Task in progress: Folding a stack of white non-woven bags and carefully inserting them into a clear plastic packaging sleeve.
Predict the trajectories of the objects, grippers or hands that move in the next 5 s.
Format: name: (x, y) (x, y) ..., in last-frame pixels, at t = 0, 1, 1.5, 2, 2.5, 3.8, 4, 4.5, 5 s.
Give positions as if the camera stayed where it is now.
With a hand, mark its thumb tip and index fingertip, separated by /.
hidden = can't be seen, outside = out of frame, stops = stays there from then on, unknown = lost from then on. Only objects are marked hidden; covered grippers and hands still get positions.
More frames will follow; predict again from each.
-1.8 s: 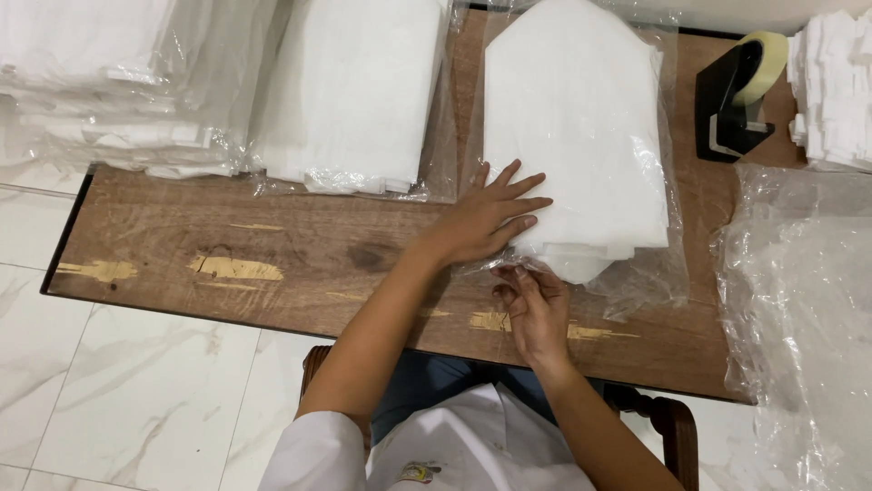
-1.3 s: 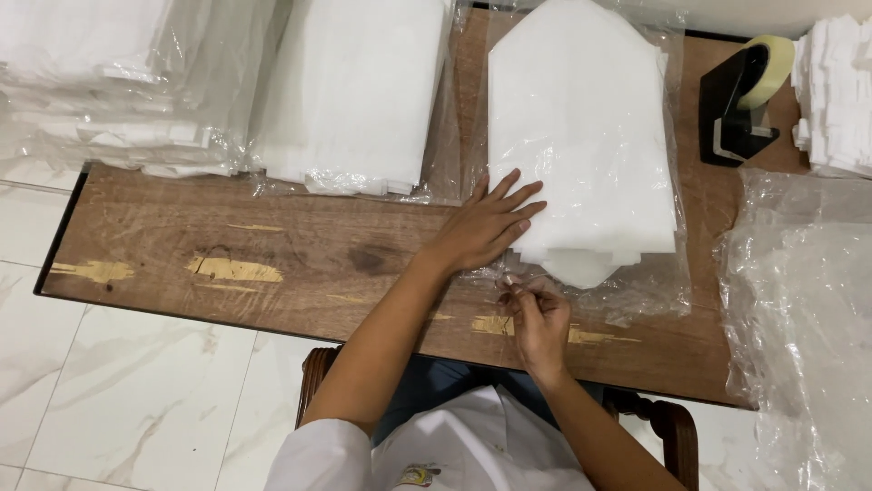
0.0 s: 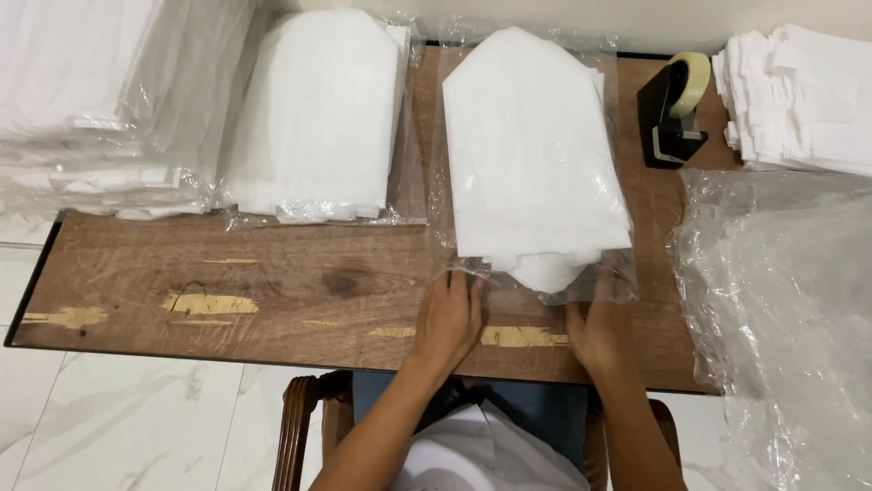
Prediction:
left hand: (482, 278)/(470, 268) (503, 309)/(487, 294) (502, 315)/(499, 294) (504, 310)/(484, 272) (494, 292)/(480, 258) (493, 268)/(453, 232) (499, 269)/(458, 234) (499, 267)/(463, 224) (494, 269)/(466, 232)
right hand: (574, 295)/(598, 265) (539, 317)/(544, 277) (534, 295)/(540, 280) (546, 311)/(543, 275) (536, 311)/(538, 265) (578, 243)/(626, 227) (578, 225)/(617, 227) (572, 225)/(613, 219) (577, 233)/(614, 226)

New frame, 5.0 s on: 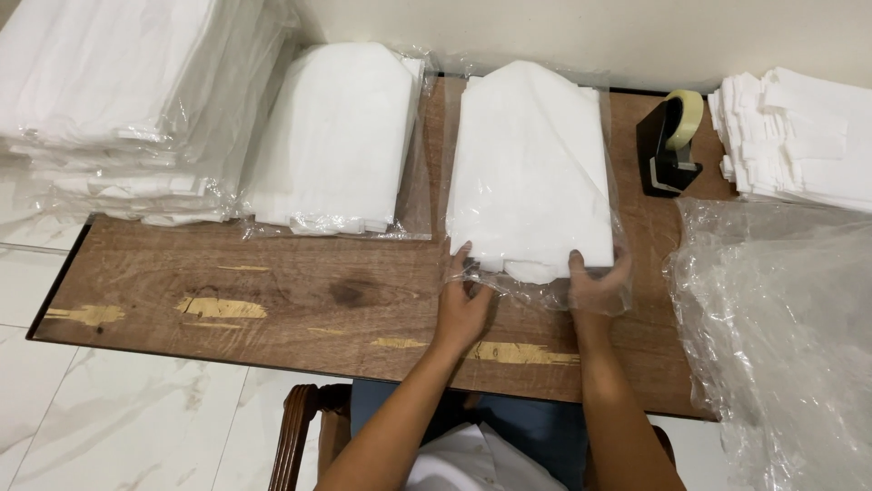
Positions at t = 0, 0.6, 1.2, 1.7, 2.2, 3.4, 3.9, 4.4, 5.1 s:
left hand: (494, 286)/(468, 250) (510, 310)/(488, 252) (515, 311)/(500, 293) (518, 323)/(510, 310) (513, 310)/(502, 291) (515, 322)/(520, 299) (531, 315)/(549, 246) (482, 303)/(502, 282) (486, 295)/(493, 283)
right hand: (575, 256)/(611, 250) (544, 315)/(584, 266) (528, 317)/(525, 286) (520, 282)/(536, 268) (525, 304)/(531, 308) (554, 368)/(543, 339) (587, 324)/(594, 257) (627, 319)/(601, 290) (585, 304)/(580, 285)

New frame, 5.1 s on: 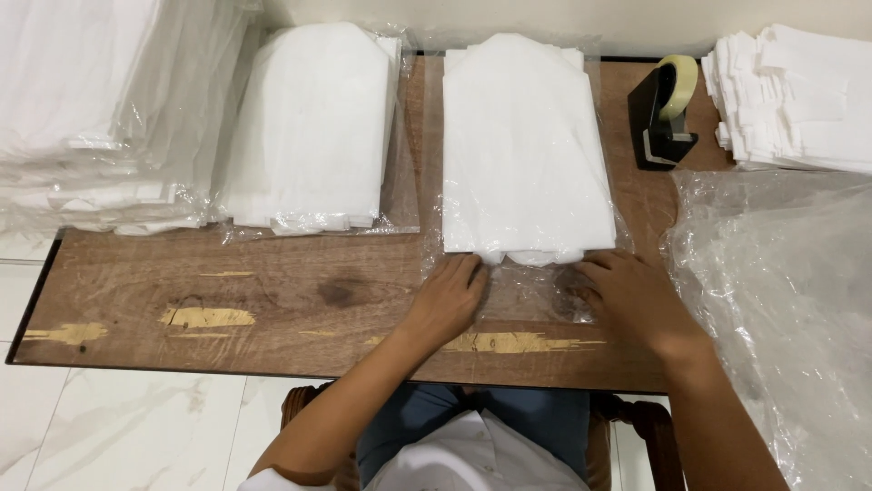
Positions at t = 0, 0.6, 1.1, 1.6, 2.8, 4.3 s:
clear plastic sleeve: (525, 172) (523, 165) (524, 166) (524, 167) (521, 169) (518, 147)
left hand: (478, 286)/(485, 273) (483, 273)/(481, 245) (479, 275)/(484, 272) (471, 291)/(475, 291) (505, 326)/(503, 277) (446, 254)/(457, 249)
right hand: (581, 289)/(575, 269) (565, 266)/(570, 257) (545, 302)/(537, 270) (546, 292)/(536, 267) (575, 327)/(560, 301) (582, 238)/(578, 232)

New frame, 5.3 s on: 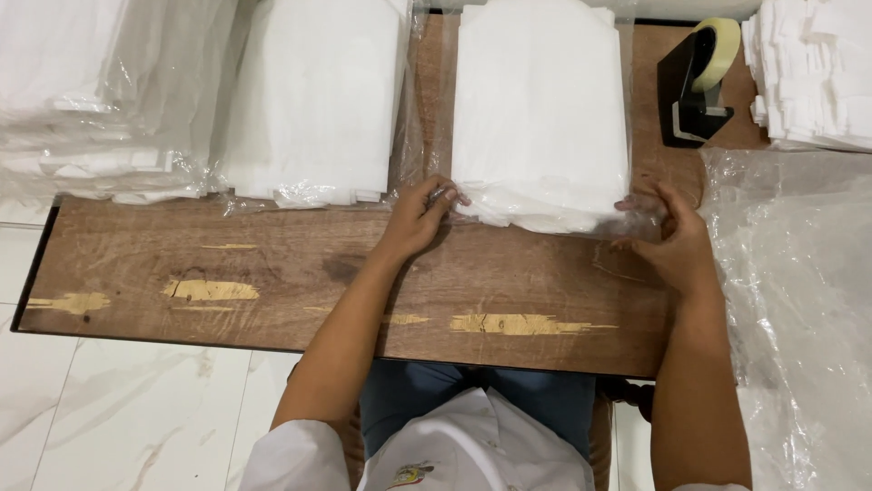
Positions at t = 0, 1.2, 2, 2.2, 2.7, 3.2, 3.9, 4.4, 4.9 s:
left hand: (455, 192)/(464, 198) (462, 191)/(464, 189) (462, 178)/(460, 173) (463, 180)/(462, 174) (464, 179)/(461, 182) (460, 182)/(456, 187) (477, 200)/(506, 181) (547, 188)/(508, 193) (540, 182)/(508, 174)
right hand: (621, 242)/(645, 181) (624, 195)/(630, 197) (619, 192)/(625, 207) (621, 191)/(627, 207) (624, 189)/(632, 206) (627, 194)/(633, 208) (626, 195)/(638, 194) (626, 197)/(651, 185) (724, 135)/(722, 132)

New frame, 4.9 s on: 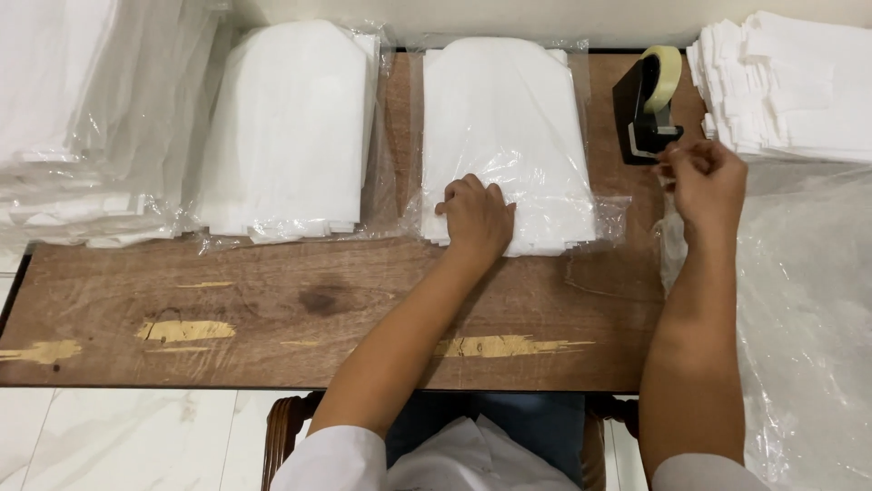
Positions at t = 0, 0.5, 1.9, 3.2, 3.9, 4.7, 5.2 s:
stack of white non-woven bags: (504, 146) (505, 148) (503, 146) (492, 146) (497, 148) (486, 144) (486, 144)
clear plastic sleeve: (505, 147) (505, 150) (503, 147) (492, 147) (497, 149) (486, 145) (486, 145)
piece of clear tape: hidden hidden (665, 161) (493, 201) (513, 203) (499, 207) (504, 210)
left hand: (509, 205)/(478, 199) (509, 205)/(479, 202) (508, 204)/(476, 207) (466, 220)/(471, 190) (481, 205)/(483, 202) (483, 207)/(487, 205) (492, 217)/(483, 214)
right hand: (674, 154)/(672, 151) (666, 104)/(672, 119) (667, 149)/(674, 155) (512, 210)/(504, 202) (532, 215)/(524, 204) (505, 210)/(514, 195) (510, 210)/(512, 208)

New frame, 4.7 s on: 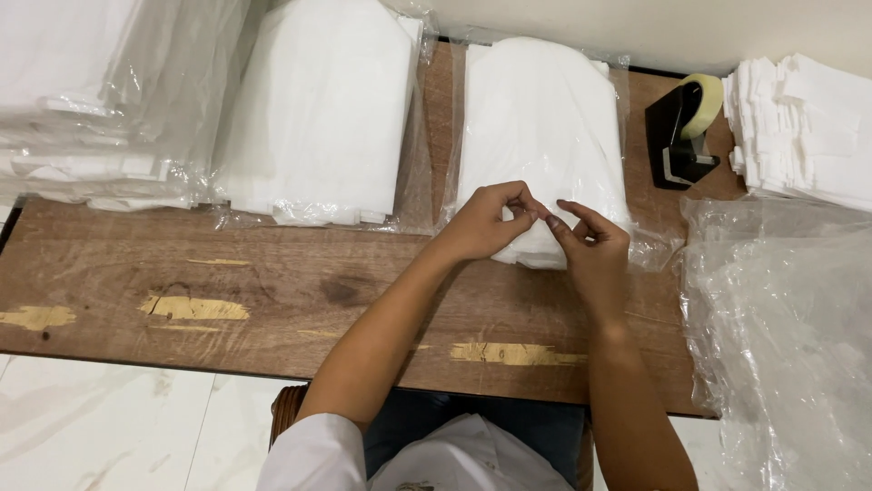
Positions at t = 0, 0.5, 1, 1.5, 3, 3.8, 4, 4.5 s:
piece of clear tape: (546, 217) (554, 221) (540, 205) (533, 202) hidden hidden hidden hidden
left hand: (535, 215)/(537, 214) (540, 226)/(533, 222) (527, 210)/(525, 204) (523, 201)/(515, 200) (540, 176)/(523, 187) (568, 243)/(551, 203) stops
right hand: (551, 220)/(560, 206) (559, 221)/(561, 219) (552, 211)/(554, 210) (539, 205)/(551, 212) (721, 141)/(726, 143) (695, 144)/(704, 149) (718, 131)/(727, 142) (721, 155)/(721, 158)

